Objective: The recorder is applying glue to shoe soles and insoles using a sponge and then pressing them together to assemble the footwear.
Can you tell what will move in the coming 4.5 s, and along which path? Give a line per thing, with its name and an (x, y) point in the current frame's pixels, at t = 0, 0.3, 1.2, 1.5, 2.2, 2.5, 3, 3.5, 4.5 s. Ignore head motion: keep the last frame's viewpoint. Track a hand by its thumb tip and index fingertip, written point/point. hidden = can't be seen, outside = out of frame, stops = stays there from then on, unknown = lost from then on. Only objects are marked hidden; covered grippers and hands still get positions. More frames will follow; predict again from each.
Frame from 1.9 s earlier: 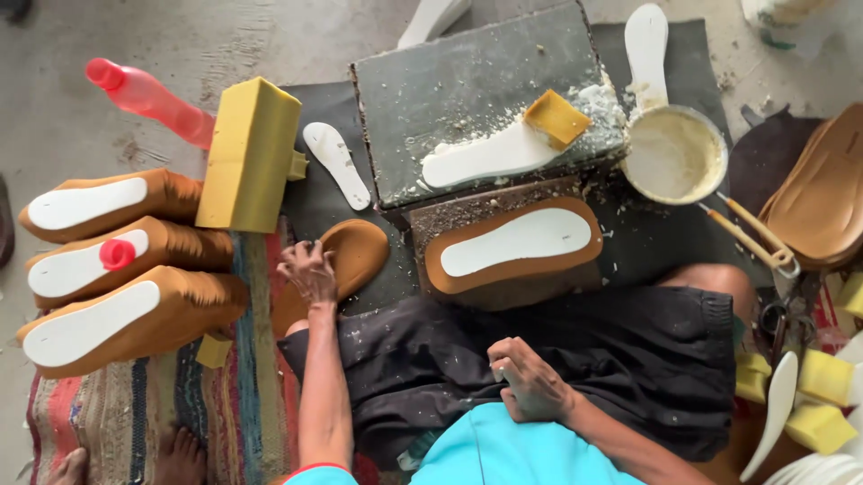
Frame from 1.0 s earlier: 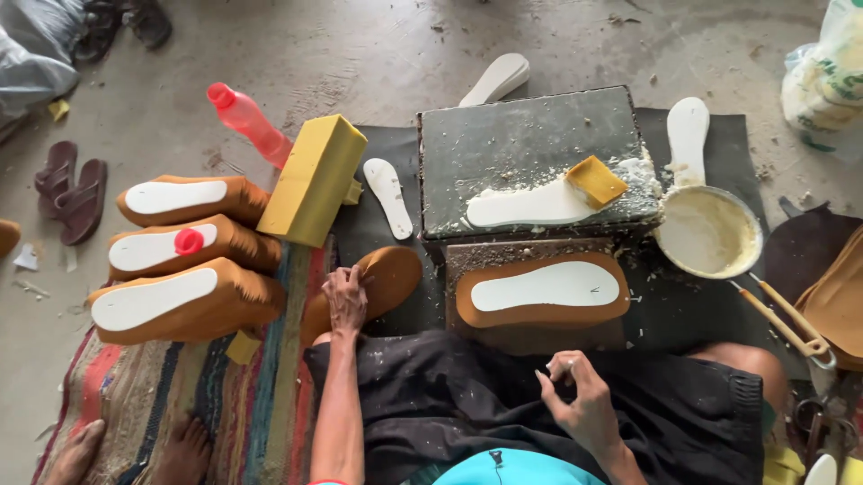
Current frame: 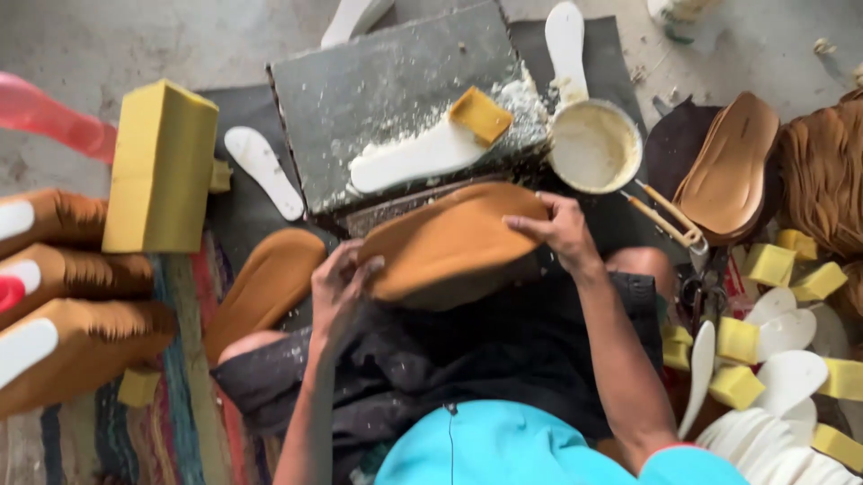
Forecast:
glue-stained yellow sponge: (480, 116) (480, 116) (612, 99) (603, 115) (406, 120) (505, 88) (398, 180) (518, 114) (532, 69)
brown insole: (452, 240) (449, 229) (455, 221) stops
white foam sole: (421, 156) (421, 156) (421, 156) (421, 156) (421, 156) (421, 156) (421, 156) (421, 156) (408, 111)
left hand: (379, 254)/(371, 240) (374, 264)/(368, 250) (364, 177)/(373, 163) (355, 179)/(367, 161) (383, 187)/(370, 175) (419, 114)/(410, 113) (411, 109)/(418, 84) (361, 177)/(364, 160) (347, 141)/(345, 129)
right hand: (511, 217)/(514, 202) (506, 223)/(523, 209) (611, 124)/(612, 101) (600, 140)/(607, 114) (444, 134)/(444, 123) (507, 112)/(510, 88) (408, 210)/(394, 177) (523, 140)/(505, 116) (534, 100)/(528, 68)

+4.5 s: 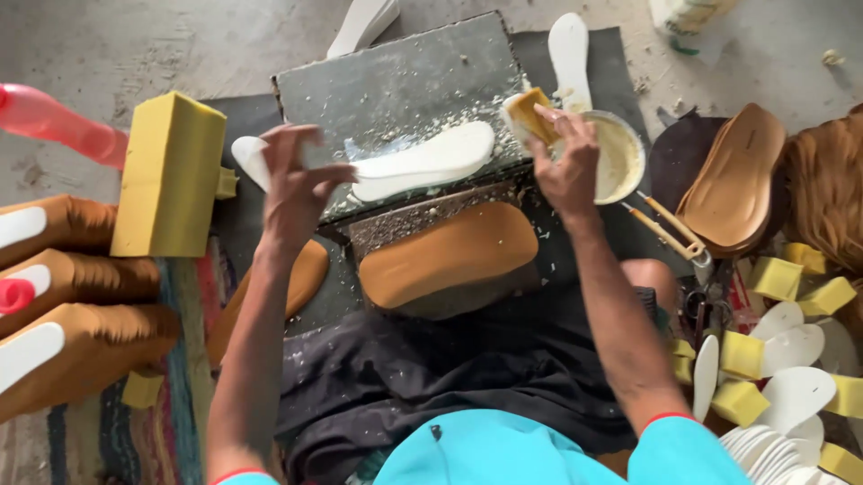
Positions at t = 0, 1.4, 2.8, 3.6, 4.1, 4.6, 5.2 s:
glue-stained yellow sponge: (531, 116) (514, 147) stops
brown insole: (294, 286) (294, 286) (294, 286) (294, 286) (308, 328) (485, 301) (478, 260)
white foam sole: (411, 159) (458, 272) (464, 271) (464, 272) (464, 272) (464, 272) hidden
left hand: (354, 186)/(352, 175) (386, 298)/(365, 277) (404, 305)/(404, 271) (292, 284)/(268, 275) (302, 327)/(312, 310) (405, 346)/(411, 316) (388, 278)/(381, 266)
right hand: (534, 143)/(528, 114) (525, 256)/(544, 234) (518, 300)/(477, 268) (529, 323)/(524, 313) (441, 361)/(444, 328) (530, 276)/(529, 259) (529, 253)/(551, 241)

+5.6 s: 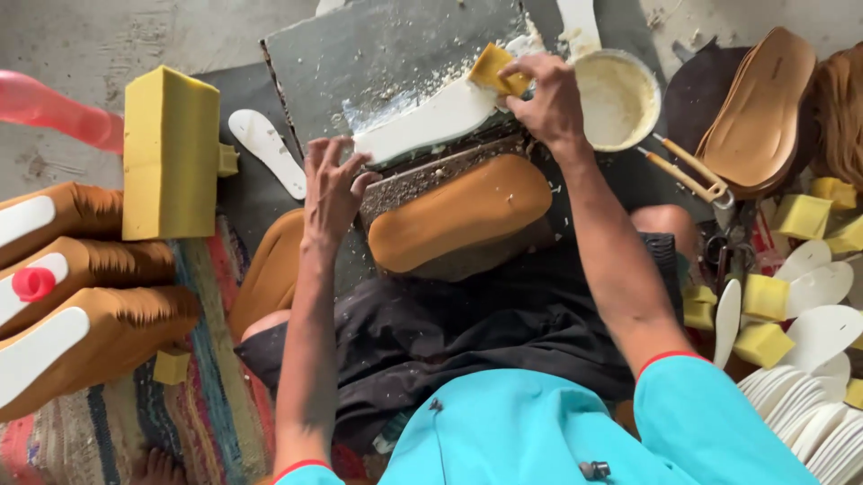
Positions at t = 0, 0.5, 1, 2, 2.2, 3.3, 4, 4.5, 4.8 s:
glue-stained yellow sponge: (498, 70) (602, 129) (425, 110) (536, 82) (389, 118) (519, 59) (538, 71) stops
white foam sole: (426, 125) (426, 125) (426, 125) (426, 125) (426, 125) (426, 125) (427, 91) (395, 231) (418, 273)
left hand: (372, 175)/(363, 153) (376, 177)/(375, 159) (376, 181)/(374, 156) (340, 214)/(328, 190) (302, 264)/(267, 247) (360, 169)/(331, 134) (338, 125)/(337, 111) (322, 274)/(328, 261) (336, 305)/(336, 294)
right hand: (506, 95)/(519, 67) (614, 137)/(611, 116) (452, 129)/(430, 103) (528, 106)/(521, 78) (401, 150)/(388, 123) (520, 84)/(523, 46) (556, 142)/(576, 115) (485, 178)/(493, 137) (486, 232)/(485, 209)

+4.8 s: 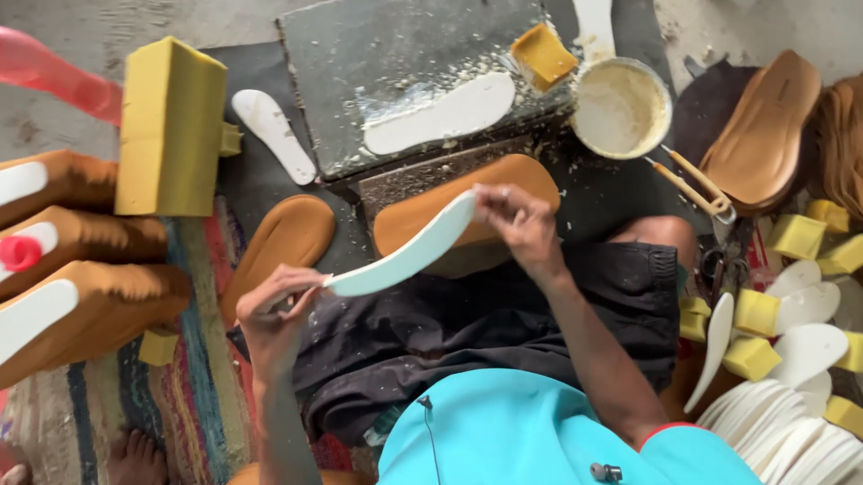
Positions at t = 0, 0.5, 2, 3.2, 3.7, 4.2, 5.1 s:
white foam sole: (407, 256) (448, 212) (450, 203) (450, 186) stops
stack of white foam soles: hidden hidden hidden outside (852, 479) (781, 458) (289, 16)
left hand: (327, 289)/(327, 278) (376, 239)/(348, 216) (381, 228)/(356, 212) (268, 255)/(239, 252) unknown
right hand: (479, 213)/(478, 189) (518, 190)/(526, 172) (508, 220)/(468, 193) (649, 307)/(661, 306) (751, 425)/(808, 449) (779, 427)/(779, 432) (673, 205)/(634, 190)

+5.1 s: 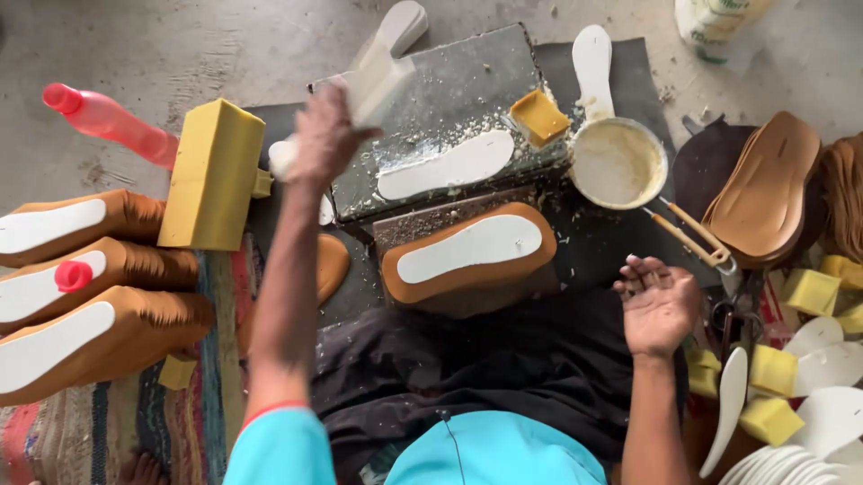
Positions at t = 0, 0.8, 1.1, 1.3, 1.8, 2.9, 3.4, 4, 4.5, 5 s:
glue-stained yellow sponge: (539, 117) (539, 117) (539, 117) (539, 117) (539, 117) (539, 117) (539, 117) (539, 117) (626, 130) (624, 153)
stack of white foam soles: (353, 105) (326, 93) (357, 81) (383, 103) (457, 149) (469, 145) (452, 150) stops
left hand: (382, 128)/(337, 87) (366, 119)/(327, 91) (384, 112)/(336, 70) (403, 130)/(363, 83) (454, 166)/(453, 137) (449, 200)/(432, 88) (394, 189)/(390, 111) (394, 182)/(402, 173) (391, 185)/(397, 179) (393, 189)/(401, 186)
right hand: (686, 276)/(649, 260) (625, 271)/(620, 264) (621, 270)/(618, 261) (623, 269)/(619, 260) (616, 265)/(615, 257) (614, 265)/(614, 257) (613, 261)/(614, 252) (577, 164)/(590, 160) (620, 149)/(632, 123) (639, 173)/(626, 157)

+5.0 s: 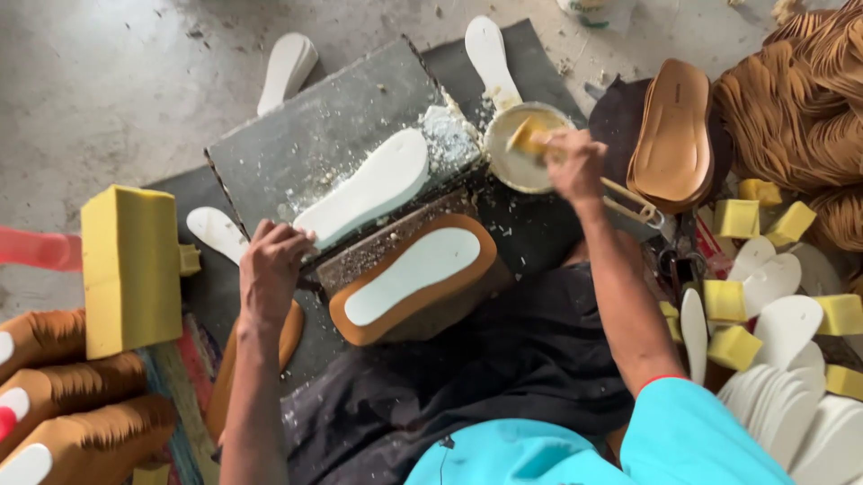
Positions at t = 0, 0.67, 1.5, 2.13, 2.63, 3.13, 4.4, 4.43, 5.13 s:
glue-stained yellow sponge: (531, 137) (355, 174) (394, 109) (395, 153) (396, 187) (367, 158) (452, 127) stops
brown insole: (243, 364) (243, 364) (243, 364) (243, 364) (243, 364) (243, 364) (260, 337) (257, 339) (401, 351)
left hand: (307, 245)/(314, 240) (299, 239)/(304, 236) (308, 239)/(308, 222) (383, 146)/(397, 101) (304, 248)/(301, 234) (299, 278)/(297, 249) (253, 328)/(246, 328) (249, 331)/(243, 332) (356, 402)/(344, 362)
right hand: (549, 154)/(533, 143) (378, 185)/(349, 173) (416, 139)/(389, 112) (302, 300)/(295, 274) (404, 205)/(398, 180) (377, 171)/(383, 148) (547, 443)/(584, 427) (547, 443)/(584, 427) (474, 312)/(459, 293)

